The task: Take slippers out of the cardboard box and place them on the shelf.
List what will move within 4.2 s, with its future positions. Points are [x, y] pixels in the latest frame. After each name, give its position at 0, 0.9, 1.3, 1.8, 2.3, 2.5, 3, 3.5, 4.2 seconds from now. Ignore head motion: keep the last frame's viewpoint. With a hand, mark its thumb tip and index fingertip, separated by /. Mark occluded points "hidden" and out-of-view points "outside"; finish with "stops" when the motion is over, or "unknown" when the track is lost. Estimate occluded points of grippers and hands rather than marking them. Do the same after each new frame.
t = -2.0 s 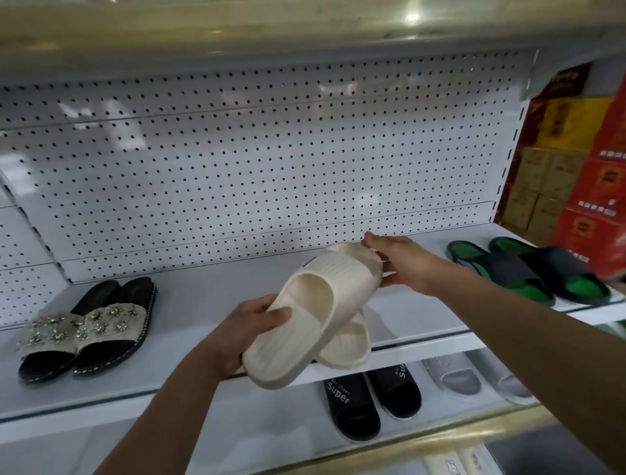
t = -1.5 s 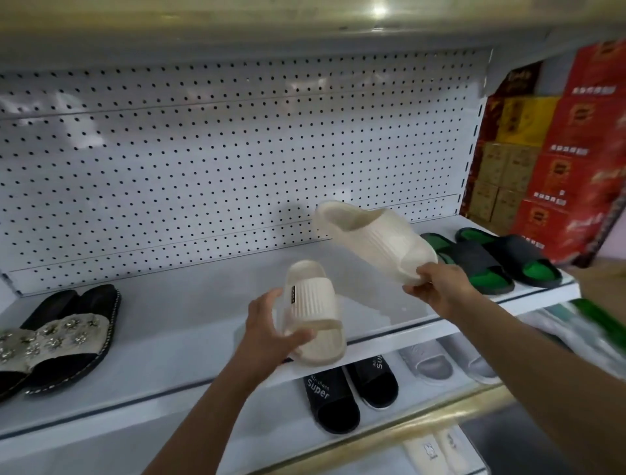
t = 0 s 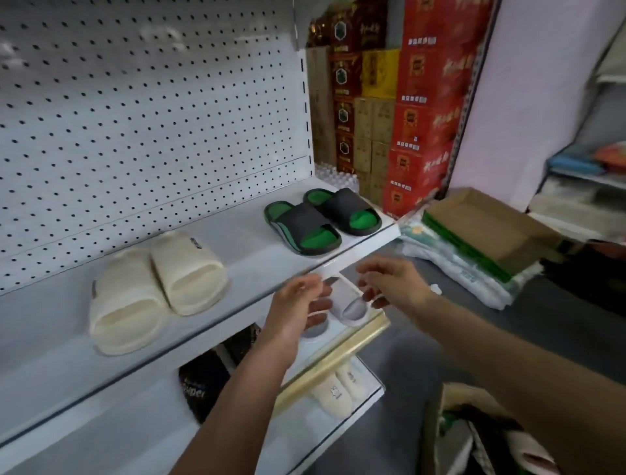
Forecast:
bright green slide slipper: hidden outside outside outside outside outside [488, 425] [472, 400] [464, 396]
black slipper with beige patterned strap: hidden [520, 430] [520, 430] [520, 430] [520, 430] [520, 430] [520, 430] [504, 436] [498, 445]
left hand: [318, 284]/[325, 280] [501, 381]/[503, 383] [498, 426]/[500, 430] [506, 469]/[507, 473] outside outside/[506, 470] [488, 428]/[481, 429] [473, 405]/[467, 402] [463, 402]/[458, 398]
right hand: [368, 278]/[357, 274] [600, 463]/[590, 456] outside outside outside [531, 471]/[525, 470] [534, 472]/[530, 474] [497, 465]/[521, 463] [502, 468]/[510, 459]

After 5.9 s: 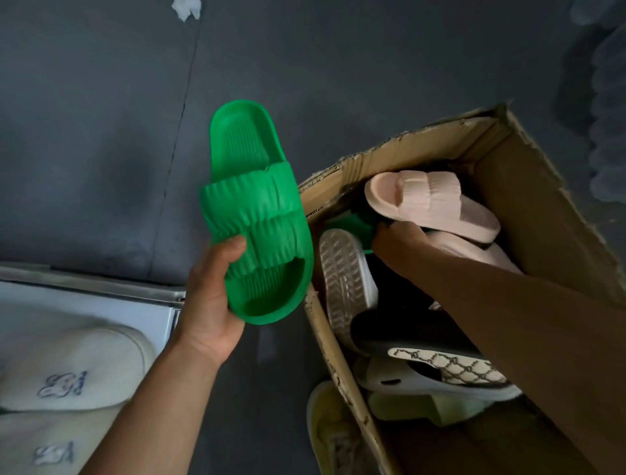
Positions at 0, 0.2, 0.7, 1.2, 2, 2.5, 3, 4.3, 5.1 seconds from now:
bright green slide slipper: [256, 212] [266, 231] [229, 279] hidden hidden hidden hidden hidden hidden
bright green slide slipper: [354, 227] [373, 222] [458, 239] hidden hidden hidden hidden hidden hidden
left hand: [251, 238]/[258, 220] [263, 258]/[265, 239] [219, 388]/[222, 291] unknown
right hand: [384, 242]/[379, 232] [416, 238]/[405, 231] [484, 277]/[457, 247] unknown

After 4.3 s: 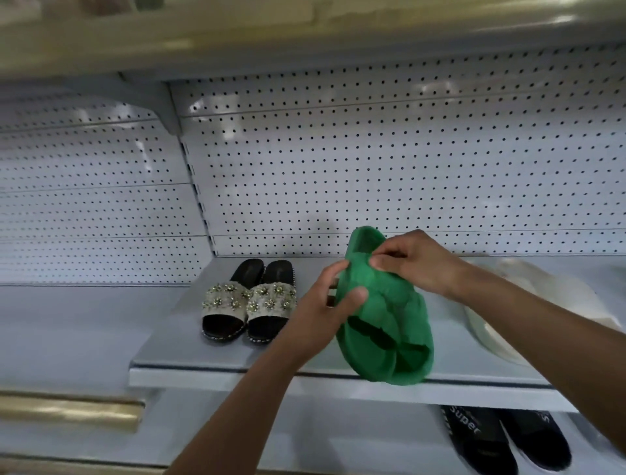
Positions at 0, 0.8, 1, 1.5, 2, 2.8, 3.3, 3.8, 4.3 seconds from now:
bright green slide slipper: [370, 304] [326, 325] [325, 316] [320, 316] [320, 316] hidden hidden hidden hidden
black slipper with jeweled white strap: [271, 302] [269, 303] [251, 309] [237, 315] [237, 315] hidden hidden hidden hidden
black slipper with jeweled white strap: [230, 302] [223, 299] [206, 304] [183, 297] hidden hidden hidden hidden hidden
left hand: [365, 289]/[354, 261] [274, 291]/[262, 296] [257, 296]/[250, 299] [286, 274]/[285, 262] [504, 334]/[512, 335] outside outside outside outside
right hand: [370, 259]/[368, 263] [305, 286]/[310, 283] [304, 282]/[306, 279] [331, 273]/[327, 268] [564, 336]/[546, 338] unknown

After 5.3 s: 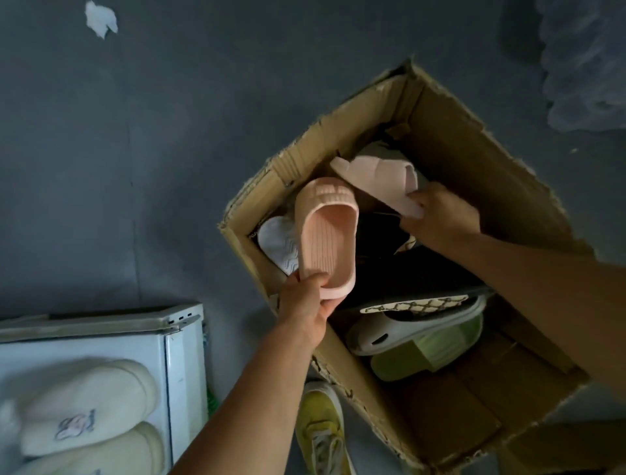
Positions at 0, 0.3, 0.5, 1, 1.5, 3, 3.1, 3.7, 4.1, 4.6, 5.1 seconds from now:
pink slide slipper: [327, 238] [324, 235] [295, 216] hidden hidden hidden hidden hidden hidden hidden hidden
pink slide slipper: [379, 183] [417, 180] [464, 152] hidden hidden hidden hidden hidden hidden hidden hidden
left hand: [331, 274]/[322, 261] [331, 297]/[323, 271] [306, 337]/[298, 273] unknown
right hand: [404, 216]/[408, 192] [403, 226]/[425, 212] [446, 220]/[467, 219] unknown

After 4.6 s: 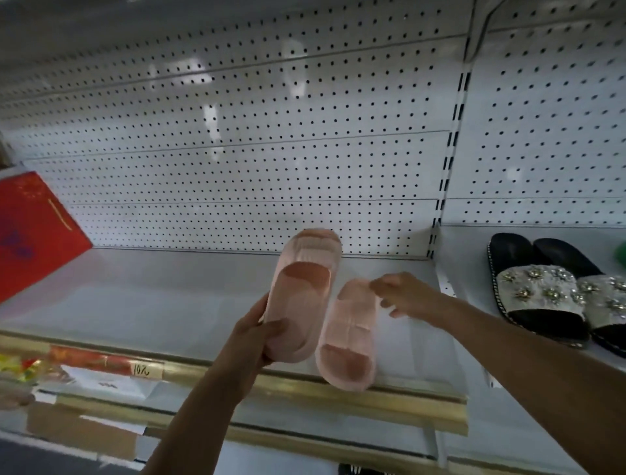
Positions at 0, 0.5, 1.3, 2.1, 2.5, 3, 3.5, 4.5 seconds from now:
pink slide slipper: [301, 295] [367, 259] [345, 328] hidden hidden hidden hidden hidden
left hand: [288, 325]/[289, 292] [294, 255]/[311, 260] [366, 340]/[360, 286] outside unknown
right hand: [374, 288]/[372, 292] [431, 260]/[426, 278] [425, 376]/[440, 369] unknown

